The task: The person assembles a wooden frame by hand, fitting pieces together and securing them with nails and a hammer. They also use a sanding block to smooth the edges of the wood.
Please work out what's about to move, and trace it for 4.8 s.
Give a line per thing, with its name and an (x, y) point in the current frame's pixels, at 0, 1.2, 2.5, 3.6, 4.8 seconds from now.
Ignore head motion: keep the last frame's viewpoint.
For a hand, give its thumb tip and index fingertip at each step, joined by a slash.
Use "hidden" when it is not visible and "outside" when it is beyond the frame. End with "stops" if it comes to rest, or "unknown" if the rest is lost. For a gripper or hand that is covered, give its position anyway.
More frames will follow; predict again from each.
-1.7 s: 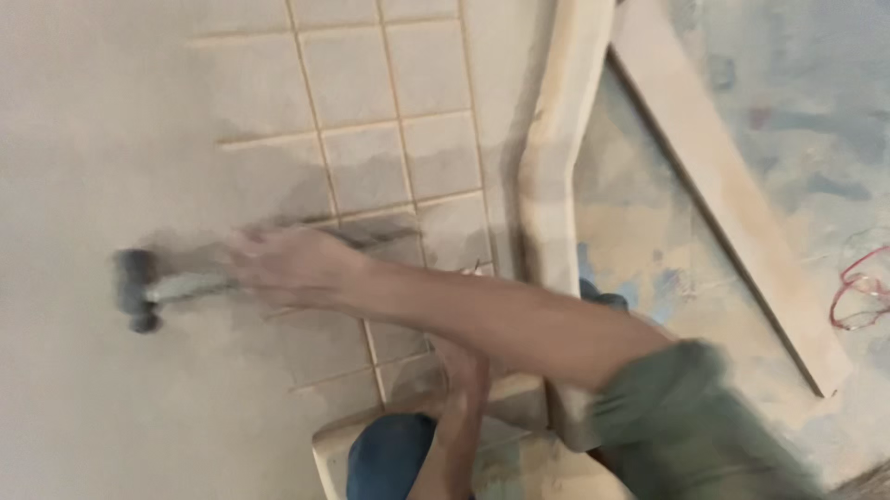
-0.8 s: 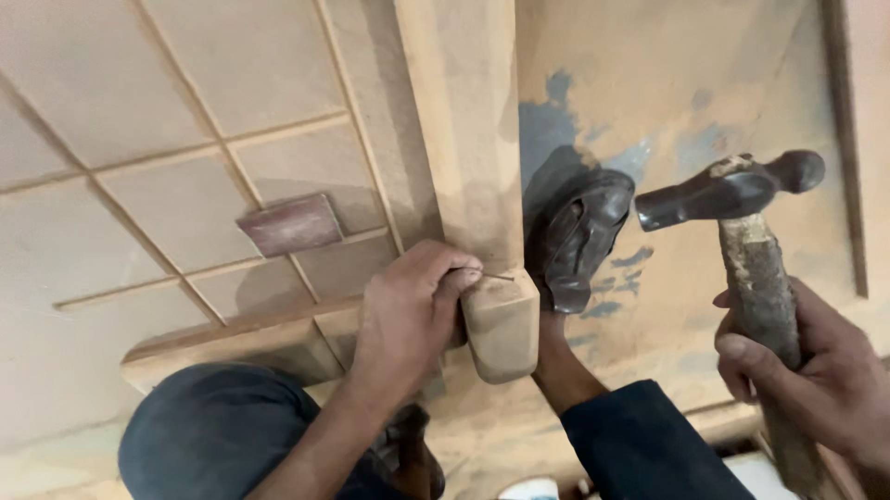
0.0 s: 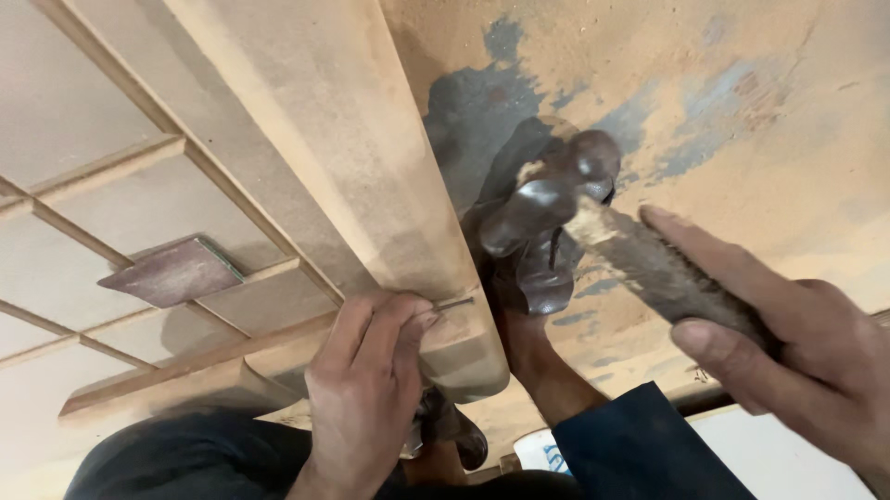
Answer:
ball-peen hammer with wooden handle: (640, 261) (603, 307) (608, 245) (527, 301) hidden
folded reddish sandpaper: (172, 272) (172, 272) (172, 272) (172, 272) (143, 276)
long metal nail: (449, 304) (448, 306) hidden (386, 334) hidden
left hand: (424, 318)/(418, 305) (415, 324)/(418, 306) (345, 333)/(340, 323) (357, 349)/(354, 345) (144, 324)/(13, 328)
right hand: (675, 330)/(664, 231) (642, 360)/(615, 266) (644, 325)/(635, 204) (552, 272)/(545, 139) unknown

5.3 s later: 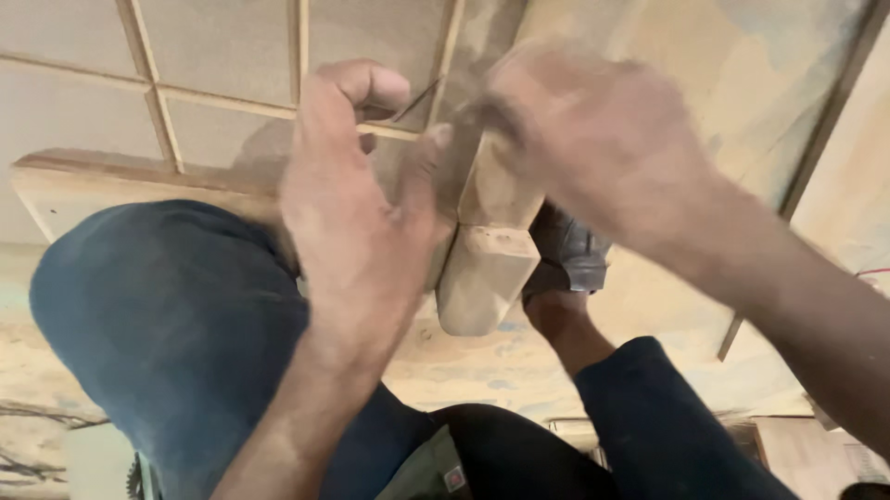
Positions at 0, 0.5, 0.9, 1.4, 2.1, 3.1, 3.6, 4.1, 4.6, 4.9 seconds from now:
folded reddish sandpaper: (494, 118) (607, 196) (523, 215) (488, 200) (499, 220) (485, 192) (534, 193) (489, 192) (533, 213) (545, 227)
left hand: (446, 139)/(398, 95) (431, 175)/(455, 45) (367, 164)/(321, 125) (338, 174)/(306, 161) (293, 197)/(276, 186) (357, 208)/(323, 184) (367, 205)/(339, 185) (365, 207)/(332, 189) (366, 211)/(333, 194) (369, 210)/(338, 196)
right hand: (504, 114)/(500, 73) (599, 224)/(617, 205) (506, 221)/(510, 213) (454, 222)/(469, 217) (447, 238)/(461, 223) (469, 218)/(477, 219) (488, 210)/(508, 206) (464, 221)/(476, 223) (488, 224)/(505, 225) (482, 228)/(504, 223)

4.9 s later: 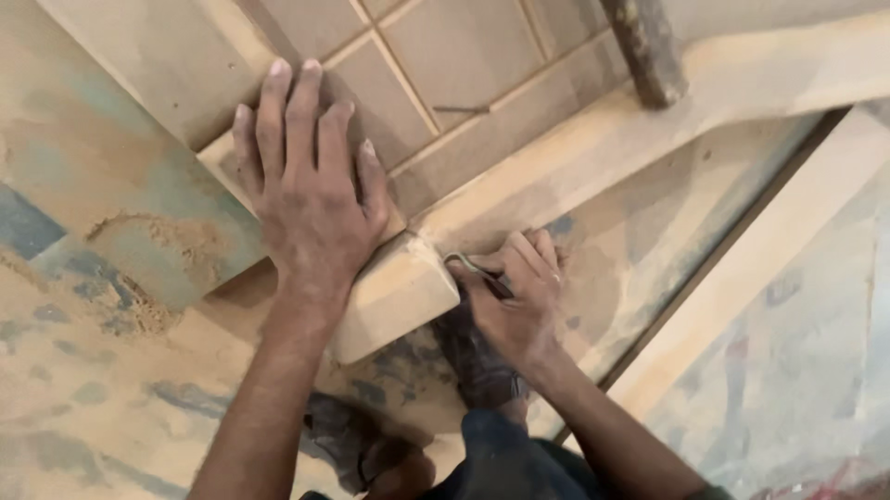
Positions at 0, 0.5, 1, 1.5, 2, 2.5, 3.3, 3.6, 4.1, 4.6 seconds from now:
folded reddish sandpaper: (480, 274) (460, 238) (509, 289) (510, 308) (457, 293) (420, 258) (410, 254) (410, 248) (425, 252) (451, 269)
left hand: (361, 131)/(344, 95) (366, 152)/(348, 121) (355, 139)/(345, 111) (374, 122)/(357, 90) (406, 214)/(394, 187) (379, 216)/(385, 182) (331, 220)/(348, 171) (334, 230)/(345, 177) (339, 228)/(356, 177) (348, 225)/(361, 174)
right hand: (441, 230)/(468, 235) (444, 258)/(469, 256) (491, 270)/(506, 269) (490, 275)/(514, 280) (468, 327)/(469, 284) (474, 319)/(450, 281) (435, 275)/(426, 228) (429, 265)/(407, 233) (453, 271)/(428, 229) (463, 269)/(451, 218)

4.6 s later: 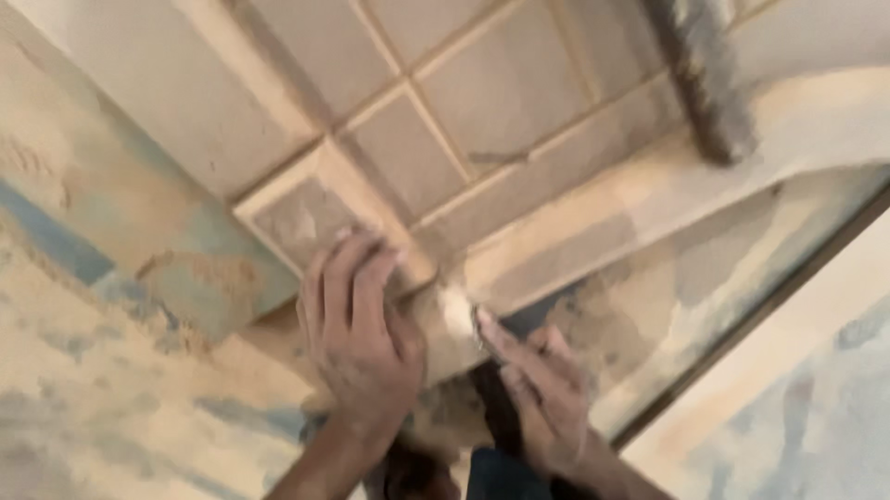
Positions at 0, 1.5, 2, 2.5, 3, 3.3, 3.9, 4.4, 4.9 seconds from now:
folded reddish sandpaper: (480, 331) (487, 342) (495, 303) (481, 318) (464, 329) (465, 317) (492, 369) (550, 330) (477, 328)
left hand: (374, 291)/(387, 243) (385, 274)/(402, 233) (401, 284)/(417, 246) (405, 284)/(426, 245) (403, 281)/(438, 239) (405, 269)/(437, 230) (405, 280)/(424, 254) (443, 335)/(463, 321) (418, 340)/(401, 293)
right hand: (492, 330)/(481, 276) (502, 344)/(495, 308) (493, 346)/(490, 310) (478, 365)/(479, 333) (477, 357)/(477, 316) (498, 343)/(481, 296) (522, 405)/(501, 364) (575, 343)/(564, 316) (482, 413)/(487, 339)

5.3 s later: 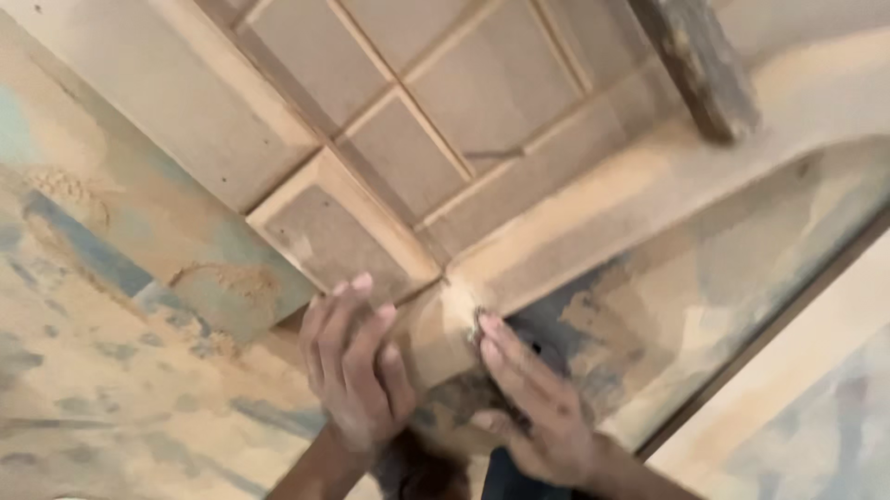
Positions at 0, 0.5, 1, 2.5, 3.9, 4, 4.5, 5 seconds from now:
folded reddish sandpaper: (481, 333) (450, 328) (469, 325) (601, 339) (446, 297) (445, 306) (445, 311) (403, 321)
left hand: (380, 332)/(377, 299) (374, 341)/(375, 314) (377, 339)/(383, 316) (500, 427)/(517, 403) (367, 291)/(363, 284) (360, 288)/(355, 281) (332, 293)/(337, 287) (287, 303)/(309, 289)
right hand: (450, 394)/(465, 308) (474, 373)/(466, 344) (478, 373)/(473, 335) (608, 347)/(613, 318) (461, 323)/(440, 283) (458, 307)/(425, 278) (470, 325)/(440, 300) (460, 328)/(406, 319)

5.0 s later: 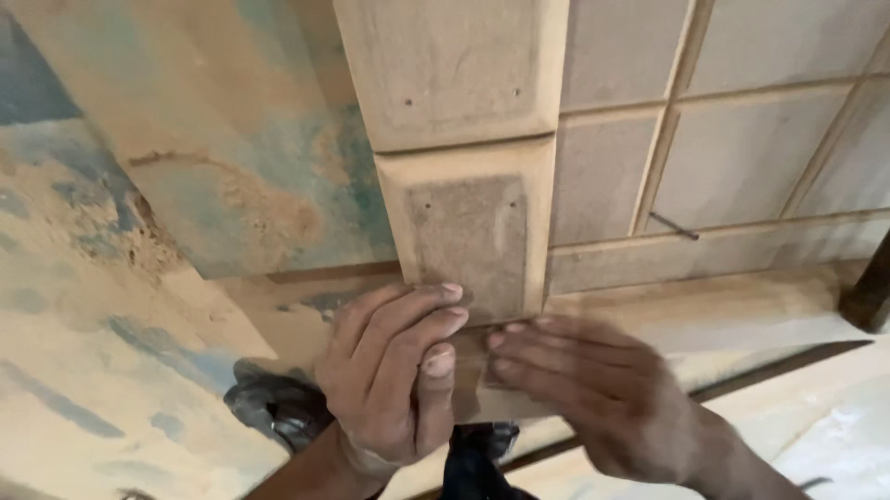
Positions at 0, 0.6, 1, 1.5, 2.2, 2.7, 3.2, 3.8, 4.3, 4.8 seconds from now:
folded reddish sandpaper: (501, 361) (543, 375) (569, 389) (554, 420) (536, 458) (481, 440) (407, 416) hidden hidden (580, 460)
left hand: (441, 331)/(450, 308) (448, 339)/(457, 309) (476, 362)/(484, 337) (570, 470)/(588, 398) (384, 394)/(422, 425) (344, 333)/(339, 316) (452, 397)/(453, 355) (421, 396)/(434, 331) (405, 450)/(484, 434) (736, 267)/(800, 190)
right hand: (570, 396)/(522, 370) (582, 385)/(539, 367) (587, 396)/(581, 377) (484, 462)/(470, 435) (555, 471)/(560, 475) (407, 437)/(449, 397) outside/(412, 425) (503, 369)/(488, 332) (581, 474)/(593, 454) (580, 466)/(606, 444)

